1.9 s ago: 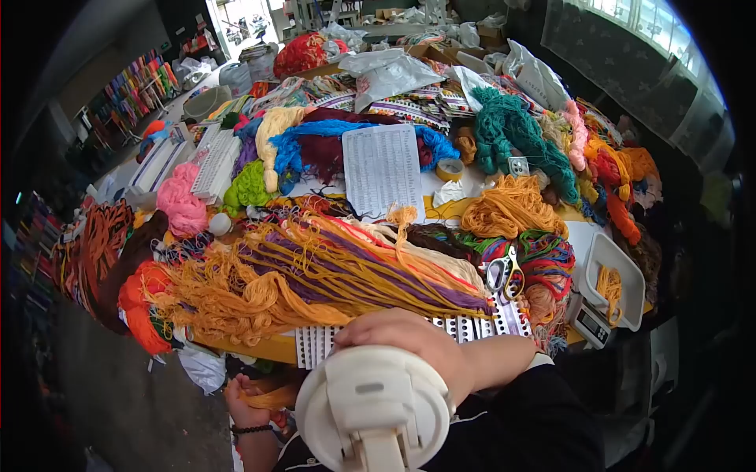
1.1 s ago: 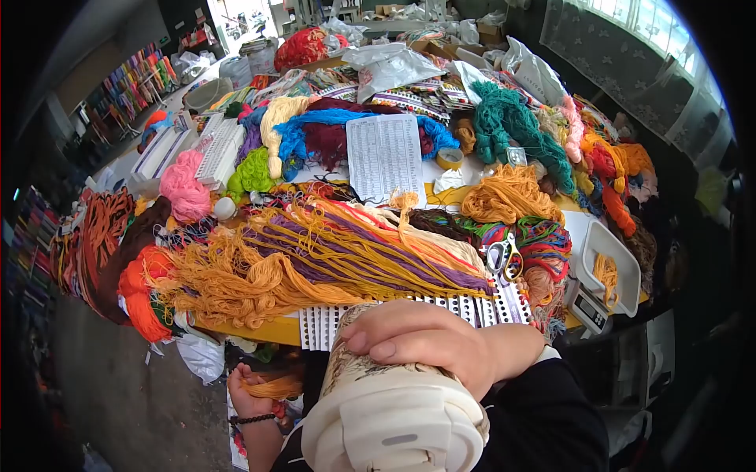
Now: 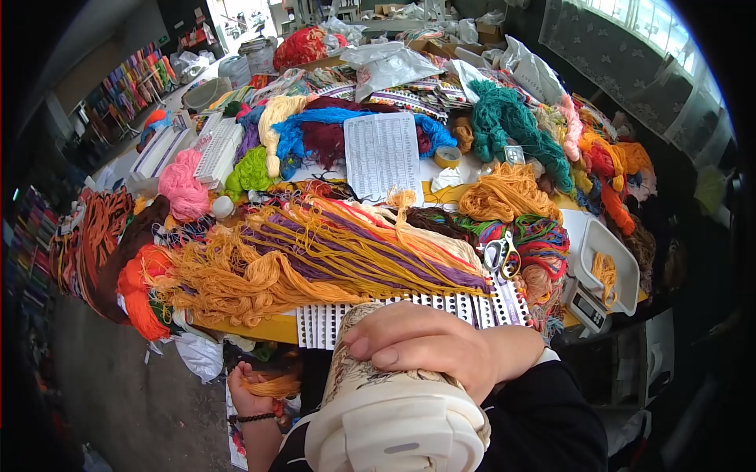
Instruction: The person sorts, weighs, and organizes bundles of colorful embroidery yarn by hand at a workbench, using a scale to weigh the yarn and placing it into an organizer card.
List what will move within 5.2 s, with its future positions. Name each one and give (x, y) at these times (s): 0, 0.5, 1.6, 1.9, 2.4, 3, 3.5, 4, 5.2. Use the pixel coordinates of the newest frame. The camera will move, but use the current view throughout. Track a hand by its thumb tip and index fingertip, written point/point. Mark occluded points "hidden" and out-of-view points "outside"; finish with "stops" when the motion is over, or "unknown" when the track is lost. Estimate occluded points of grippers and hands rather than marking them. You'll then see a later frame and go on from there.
white lidded travel cup: (393, 407) (396, 410) (320, 358) (357, 279) (483, 125) (484, 137) (481, 143) stops
thick orange yarn skein: (272, 386) (269, 380) (251, 413) (261, 378) (238, 381) (237, 394) (262, 355) (264, 370) (292, 342)
thin orange yarn bundle: (604, 275) (604, 275) (604, 275) (604, 275) (604, 275) (604, 275) (604, 275) (607, 276) (432, 302)
left hand: (235, 368)/(238, 366) (231, 368)/(235, 360) (314, 407)/(288, 384) (274, 380)/(251, 351) (172, 372)/(171, 361) (186, 369)/(185, 361) (215, 331)/(219, 322) (207, 335)/(212, 325) (320, 334)/(332, 329)
right hand: (402, 419)/(376, 357) (404, 427)/(369, 340) (343, 400)/(323, 326) (367, 332)/(366, 255) (467, 137)/(491, 125) (471, 148)/(495, 139) (560, 290)/(562, 286) (603, 308)/(610, 303) (334, 342)/(326, 342)

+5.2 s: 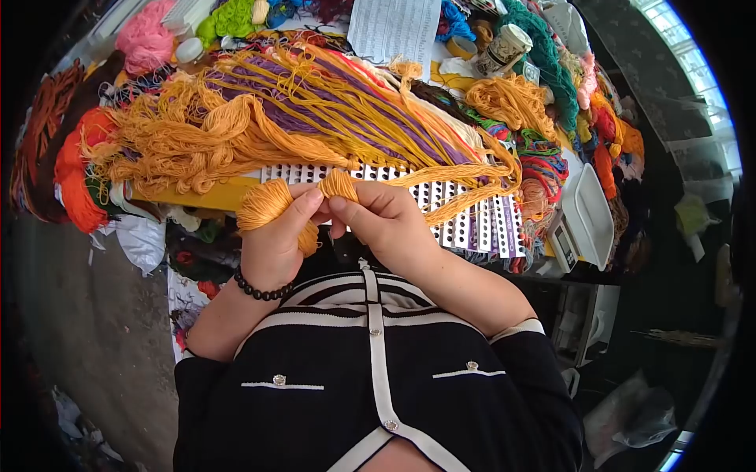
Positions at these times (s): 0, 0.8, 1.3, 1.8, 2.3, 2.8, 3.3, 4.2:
thick orange yarn skein: (267, 206) (157, 253) (301, 217) (264, 209) (321, 162) (321, 160) (318, 157) (288, 161)
thin orange yarn bundle: (455, 179) (489, 170) (450, 189) (498, 218) (492, 183) (489, 184) (493, 183) (370, 168)
left hand: (310, 195)/(325, 190) (69, 263)/(69, 242) (340, 218)/(352, 236) (312, 206)/(323, 190) (369, 158)/(369, 163) (375, 167)/(368, 159) (355, 167)/(351, 155) (308, 144)/(312, 122)
right hand: (333, 206)/(317, 207) (531, 150)/(524, 145) (371, 240)/(366, 229) (591, 166)/(583, 170) (381, 170)/(382, 180) (381, 163)/(384, 180) (382, 191)/(385, 170) (386, 165)/(385, 175)

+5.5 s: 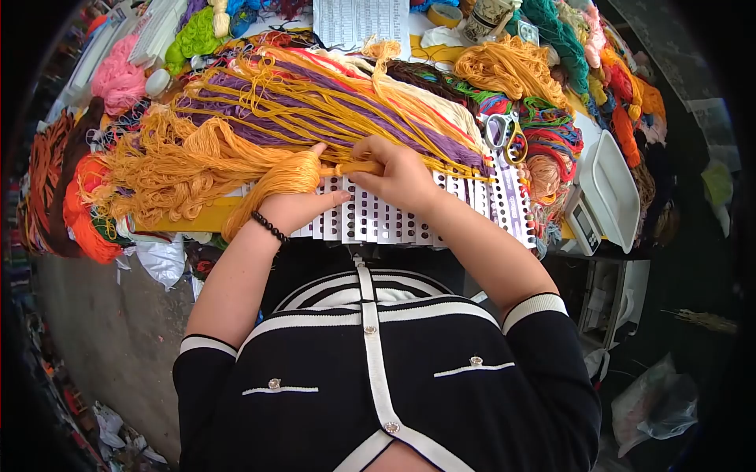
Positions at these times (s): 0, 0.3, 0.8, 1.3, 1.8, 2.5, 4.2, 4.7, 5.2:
thick orange yarn skein: (287, 176) (268, 172) (181, 222) (211, 246) (214, 243) (219, 239) (214, 286) (221, 270) (221, 268)
thin orange yarn bundle: (343, 169) (315, 172) (288, 161) (244, 172) (244, 172) (244, 172) hidden hidden hidden
thin orange yarn bundle: hidden hidden hidden hidden hidden hidden (645, 157) (643, 196) (618, 202)
left hand: (345, 199)/(322, 147) (306, 176)/(301, 141) (145, 187)/(158, 175) (208, 238)/(239, 201) (234, 237)/(236, 218) (236, 234)/(241, 215) (168, 264)/(167, 282) (177, 251)/(174, 268) (178, 249)/(174, 266)
right hand: (355, 176)/(358, 166) (341, 180)/(339, 168) (344, 189)/(340, 172) (237, 256)/(237, 249) (252, 242)/(249, 240) (267, 227)/(262, 226) unknown

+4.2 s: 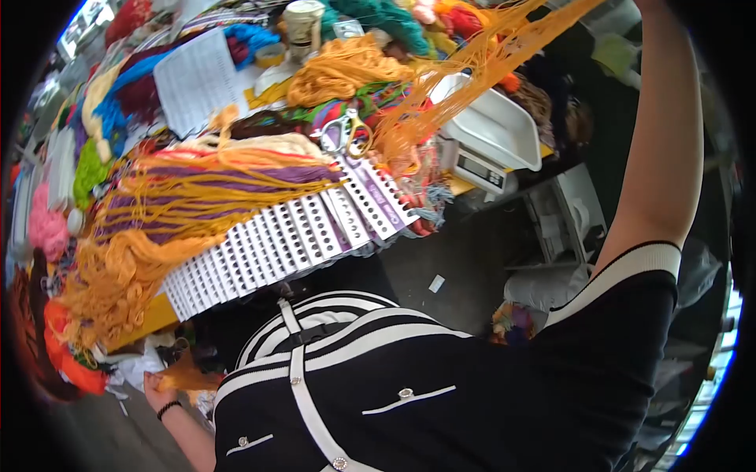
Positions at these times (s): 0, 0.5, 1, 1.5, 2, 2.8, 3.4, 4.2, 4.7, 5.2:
thick orange yarn skein: (187, 376) (186, 360) (185, 359) (188, 359) (187, 357) (183, 364) (189, 328) (201, 248) (199, 244) (179, 250)
thin orange yarn bundle: (484, 71) (513, 108) (490, 130) (493, 133) (492, 132) (451, 135) (278, 217) (327, 178) (326, 177) (325, 187)
left hand: (143, 371)/(148, 386) (146, 358)/(149, 373) (145, 355)/(148, 371) (150, 353)/(153, 366) (150, 351)/(154, 367) (131, 375)/(125, 343) (230, 300)/(231, 293) (233, 242)/(229, 233) (232, 233)/(226, 227) (210, 236)/(206, 235)

